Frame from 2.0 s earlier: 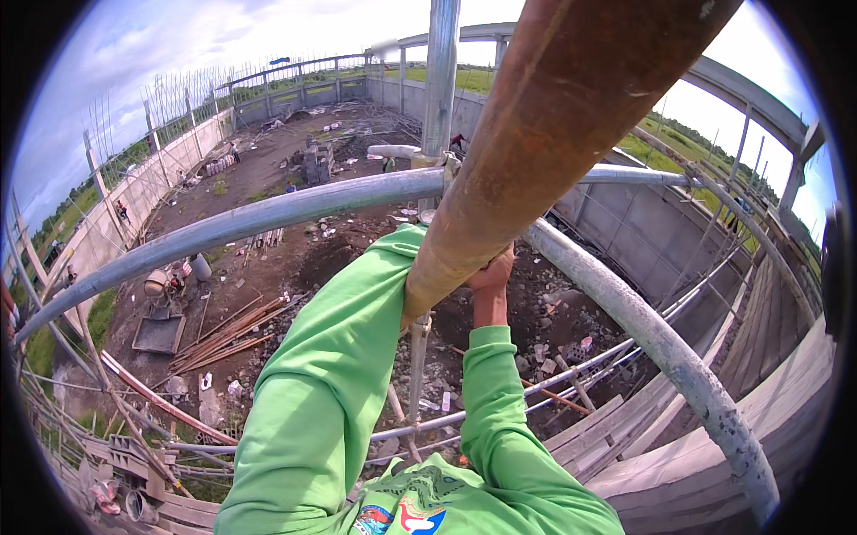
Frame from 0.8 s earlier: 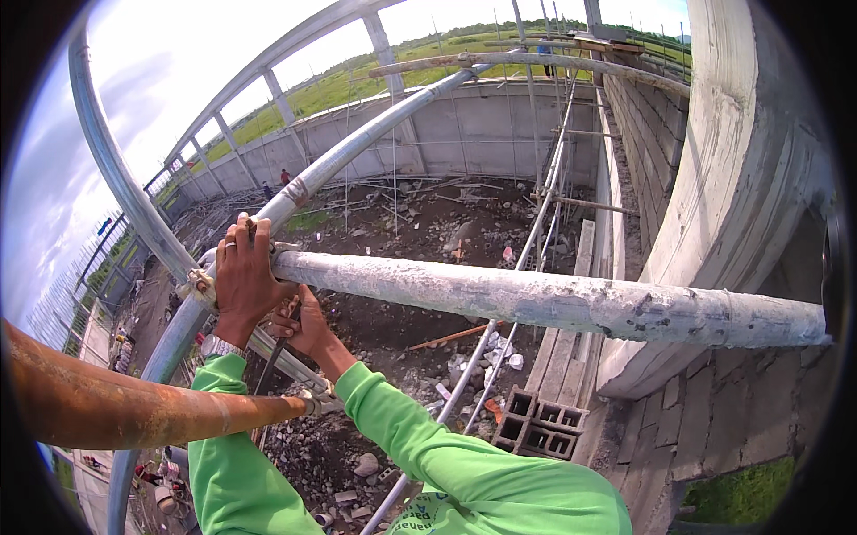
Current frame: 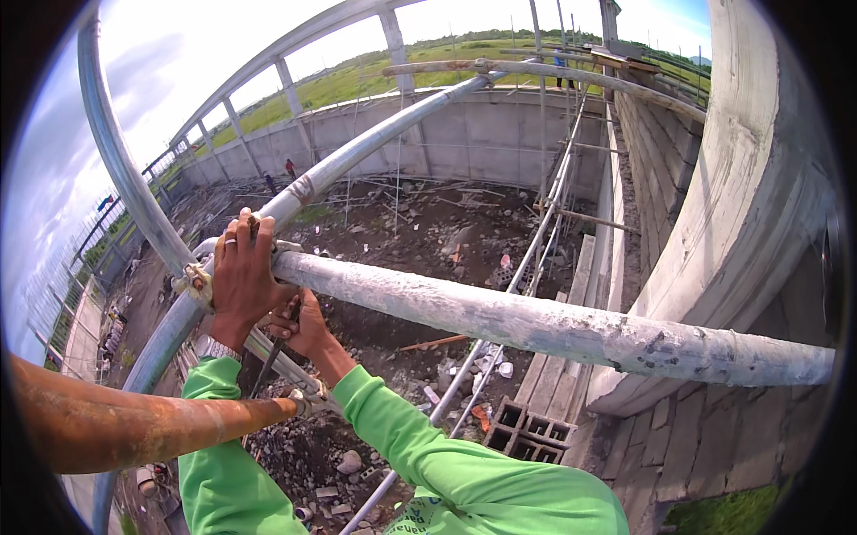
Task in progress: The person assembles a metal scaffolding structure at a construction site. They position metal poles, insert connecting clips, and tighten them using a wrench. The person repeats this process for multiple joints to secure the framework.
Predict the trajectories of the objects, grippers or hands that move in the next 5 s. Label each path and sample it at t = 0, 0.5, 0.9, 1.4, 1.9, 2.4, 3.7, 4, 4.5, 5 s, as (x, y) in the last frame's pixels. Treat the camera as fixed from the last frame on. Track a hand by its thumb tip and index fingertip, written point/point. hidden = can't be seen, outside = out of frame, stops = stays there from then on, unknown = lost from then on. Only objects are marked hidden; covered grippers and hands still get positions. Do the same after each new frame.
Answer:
metal ratchet wrench: (274, 352) (273, 356) (271, 359) (276, 353) (276, 353) (274, 354) (313, 354) (303, 360) (340, 348) (352, 328)
left hand: (284, 281)/(264, 217) (284, 283)/(265, 217) (287, 282)/(266, 218) (289, 282)/(267, 214) (288, 282)/(266, 215) (290, 281)/(268, 215) (283, 245)/(268, 199) (272, 225)/(258, 201) (271, 226)/(258, 209) (277, 234)/(257, 211)
right hand: (294, 282)/(287, 297) (292, 281)/(285, 298) (292, 280)/(284, 295) (299, 278)/(287, 295) (293, 279)/(285, 298) (293, 280)/(289, 300) (295, 321)/(291, 325) (284, 325)/(281, 328) (291, 313)/(288, 325) (304, 327)/(317, 329)

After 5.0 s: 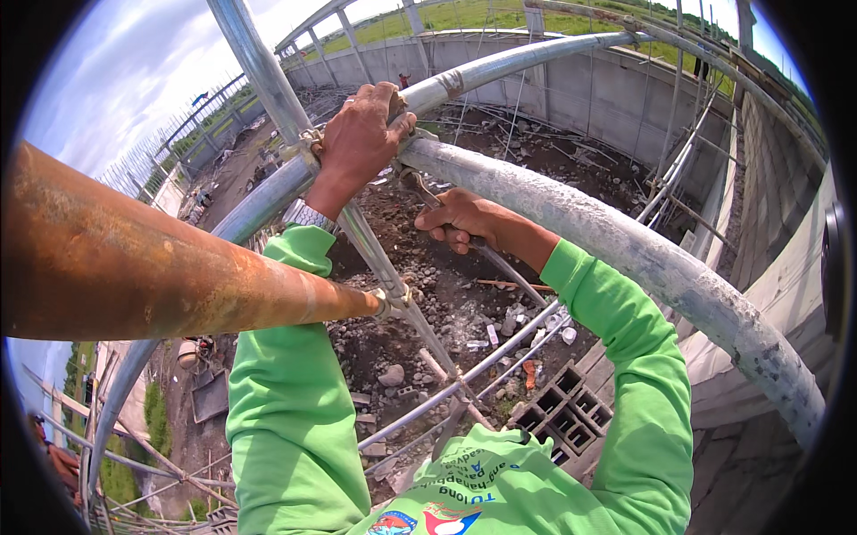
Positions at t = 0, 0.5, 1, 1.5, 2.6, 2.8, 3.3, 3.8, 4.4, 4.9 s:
metal ratchet wrench: (469, 237) (478, 221) (437, 186) (461, 136) (481, 160) (465, 213) (503, 366) (516, 369) (481, 283) (451, 205)
left hand: (414, 120)/(393, 94) (411, 119)/(391, 92) (411, 115)/(390, 98) (415, 148)/(387, 83) (389, 145)/(389, 93) (388, 143)/(390, 91) (383, 136)/(379, 87) (404, 133)/(385, 91) (389, 139)/(388, 92) (394, 147)/(391, 95)
right hand: (418, 223)/(429, 229) (448, 213)/(447, 213) (460, 188)/(461, 180) (442, 156)/(440, 148) (461, 169)/(461, 160) (472, 203)/(476, 196) (508, 340)/(491, 353) (508, 355)/(498, 374) (475, 286)/(478, 278) (453, 205)/(443, 200)

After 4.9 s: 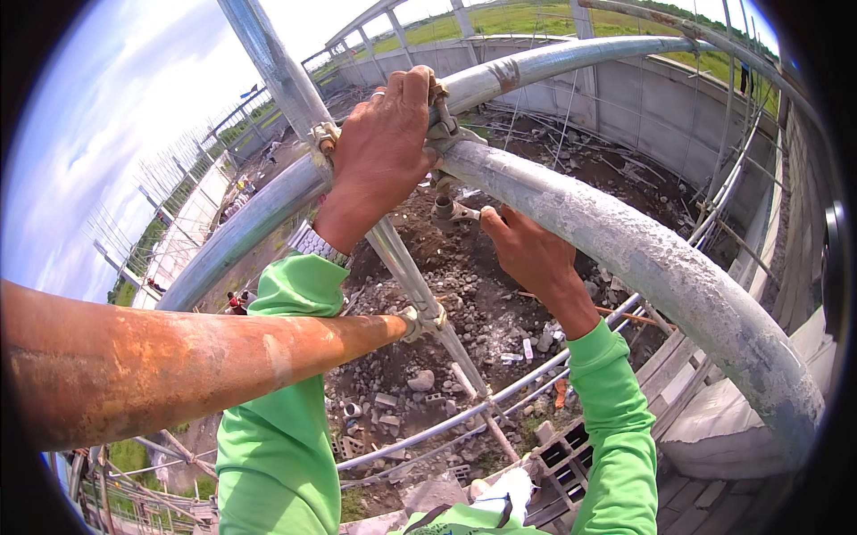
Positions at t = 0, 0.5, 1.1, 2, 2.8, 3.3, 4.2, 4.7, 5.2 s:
metal ratchet wrench: (498, 223) (503, 210) (524, 216) hidden (508, 128) (490, 148) (453, 190) (502, 196) (521, 144)
left hand: (432, 149)/(430, 84) (433, 149)/(430, 83) (427, 143)/(427, 79) (421, 106)/(397, 73) (476, 103)/(433, 90) (443, 94)/(422, 73) (477, 109)/(438, 88) (484, 106)/(438, 86) (458, 140)/(439, 78)
right hand: (501, 224)/(490, 217) (506, 215)/(498, 203) (490, 212)/(493, 204) (468, 158)/(479, 139) (475, 174)/(465, 145) (499, 159)/(508, 146) (460, 181)/(461, 163) (516, 197)/(513, 173) (489, 163)/(485, 150)

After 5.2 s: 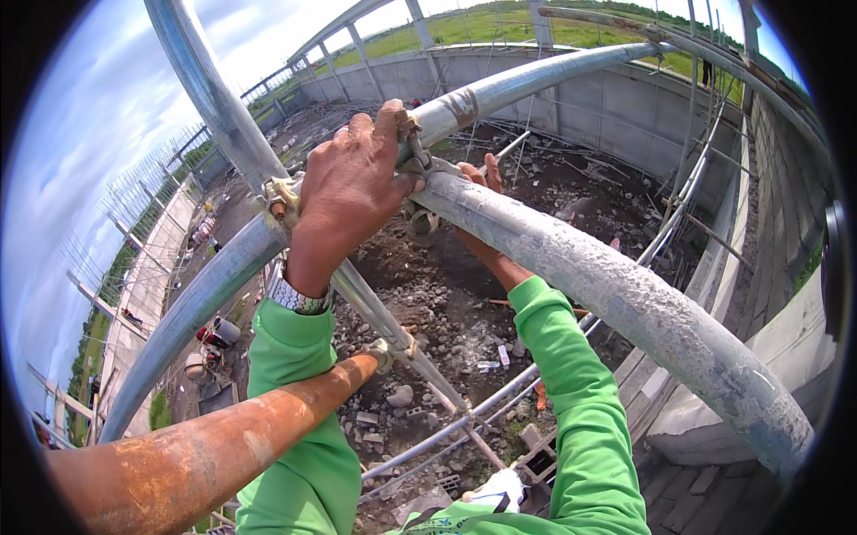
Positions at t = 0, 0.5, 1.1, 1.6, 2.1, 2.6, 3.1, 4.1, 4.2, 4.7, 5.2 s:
metal ratchet wrench: (482, 171) (419, 228) (465, 230) (511, 272) (486, 261) (505, 268) (478, 181) (504, 261) (508, 276) (461, 289) (496, 288)
left hand: (415, 179)/(394, 114) (410, 175)/(394, 118) (412, 176)/(396, 115) (415, 173)/(393, 108) (390, 277)/(394, 240) (411, 221)/(427, 213) (426, 238)/(421, 221) (410, 242)/(427, 231) (407, 239)/(428, 227) (409, 224)/(432, 213) (415, 230)/(431, 209)
right hand: (449, 194)/(445, 181) (408, 209)/(403, 202) (475, 224)/(472, 220) (464, 250)/(470, 250) (457, 251)/(459, 247) (507, 273)/(513, 259) (484, 175)/(494, 167) (530, 265)/(530, 256) (522, 296)/(522, 279) (446, 309)/(461, 272) (485, 314)/(493, 283)

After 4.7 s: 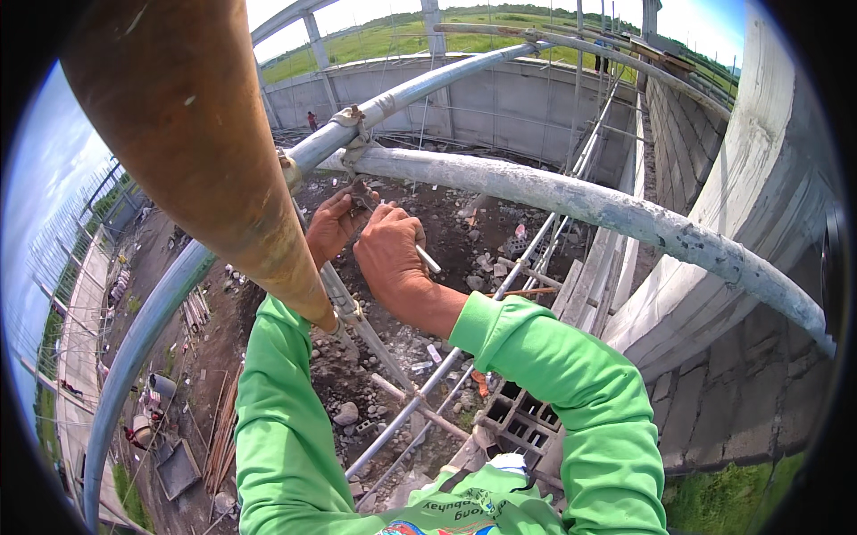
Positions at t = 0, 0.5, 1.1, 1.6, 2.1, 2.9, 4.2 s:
metal ratchet wrench: (395, 230) (420, 226) (433, 219) (383, 161) (348, 200) (417, 210) (403, 211)
left hand: (348, 195)/(363, 186) (354, 198)/(362, 184) (353, 201)/(353, 187) (375, 206)/(362, 190) (369, 208)/(357, 207) (349, 214)/(361, 214) (344, 198)/(359, 189)
right hand: (390, 235)/(396, 207) (416, 239)/(418, 216) (433, 228)/(433, 207) (392, 155)/(388, 147) (339, 180)/(335, 154) (434, 210)/(429, 197) (409, 232)/(421, 222)

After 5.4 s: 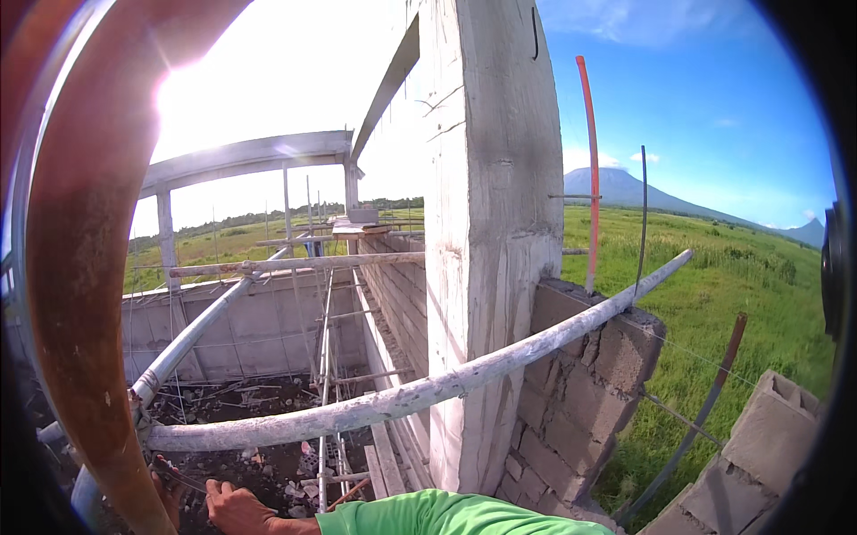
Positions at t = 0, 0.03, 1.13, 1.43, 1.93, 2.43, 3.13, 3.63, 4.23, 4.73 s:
metal ratchet wrench: (201, 487) (199, 487) (182, 433) (153, 435) (152, 478) (173, 480) (196, 487) (193, 499) (197, 455) (159, 435)
left hand: (156, 468)/(162, 457) (158, 466)/(164, 455) (158, 474)/(149, 462) (171, 474)/(155, 464) (173, 473)/(153, 473) (174, 496)/(161, 489) (154, 471)/(160, 458) (152, 470)/(158, 457) (158, 478)/(152, 462) (170, 478)/(156, 467)
right hand: (220, 501)/(218, 491) (219, 502)/(215, 492) (190, 427)/(191, 419) (149, 429)/(147, 426) (141, 462)/(125, 437) (185, 465)/(183, 460) (230, 509)/(219, 489) (206, 505)/(198, 482) (231, 441)/(230, 429) (161, 427)/(156, 422)

